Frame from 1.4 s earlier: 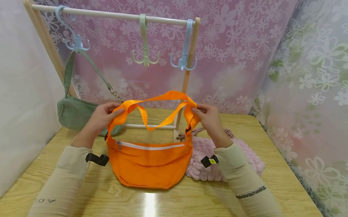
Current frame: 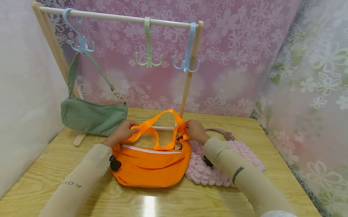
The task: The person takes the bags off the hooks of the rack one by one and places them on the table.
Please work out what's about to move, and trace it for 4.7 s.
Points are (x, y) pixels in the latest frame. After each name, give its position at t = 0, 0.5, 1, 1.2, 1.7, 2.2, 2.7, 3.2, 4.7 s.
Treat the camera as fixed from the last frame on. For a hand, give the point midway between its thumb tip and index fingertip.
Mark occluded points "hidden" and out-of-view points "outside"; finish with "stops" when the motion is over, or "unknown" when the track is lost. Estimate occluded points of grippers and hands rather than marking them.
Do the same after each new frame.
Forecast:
left hand: (144, 129) (143, 130) (144, 130) (144, 129) (147, 127) (150, 125) (145, 122) (127, 115) (76, 52)
right hand: (188, 129) (187, 131) (186, 129) (186, 129) (183, 127) (190, 126) (186, 128) (172, 127) (124, 104)

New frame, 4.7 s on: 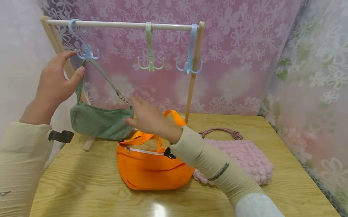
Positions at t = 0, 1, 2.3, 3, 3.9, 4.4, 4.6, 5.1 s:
green corduroy shoulder bag: (102, 122) (102, 122) (101, 122) (101, 122) (106, 122) (113, 121) (116, 120) (115, 117)
left hand: (83, 60) (81, 31) (84, 22) (85, 19) stops
right hand: (130, 108) (119, 77) (115, 93) (119, 89) (117, 76) (114, 65) (110, 62) (107, 53)

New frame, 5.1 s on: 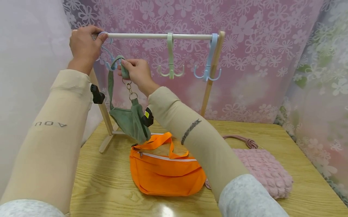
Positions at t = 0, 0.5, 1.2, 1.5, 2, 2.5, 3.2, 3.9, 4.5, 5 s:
green corduroy shoulder bag: (131, 122) (132, 120) (128, 115) (128, 114) (137, 117) (139, 132) (150, 151) (153, 167) (153, 166) (155, 170)
left hand: (109, 32) (109, 32) (109, 32) (107, 32) (108, 31) (104, 27) (112, 71) (119, 115) (129, 138) (127, 143)
right hand: (125, 61) (124, 54) (118, 41) (119, 27) (123, 25) (132, 37) (142, 64) (148, 89) (153, 99) (158, 101)

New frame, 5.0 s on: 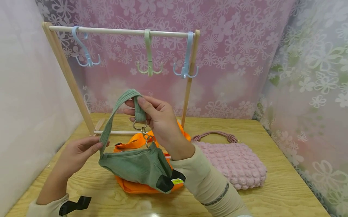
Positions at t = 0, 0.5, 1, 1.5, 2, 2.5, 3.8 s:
green corduroy shoulder bag: (137, 167) (124, 162) (106, 168) (100, 166) (80, 176) (86, 173) (93, 178)
left hand: (109, 142) (89, 138) (69, 133) (55, 130) (38, 132) (59, 128) (90, 133)
right hand: (139, 98) (141, 102) (134, 110) (126, 115) (115, 120) (123, 116) (136, 122)

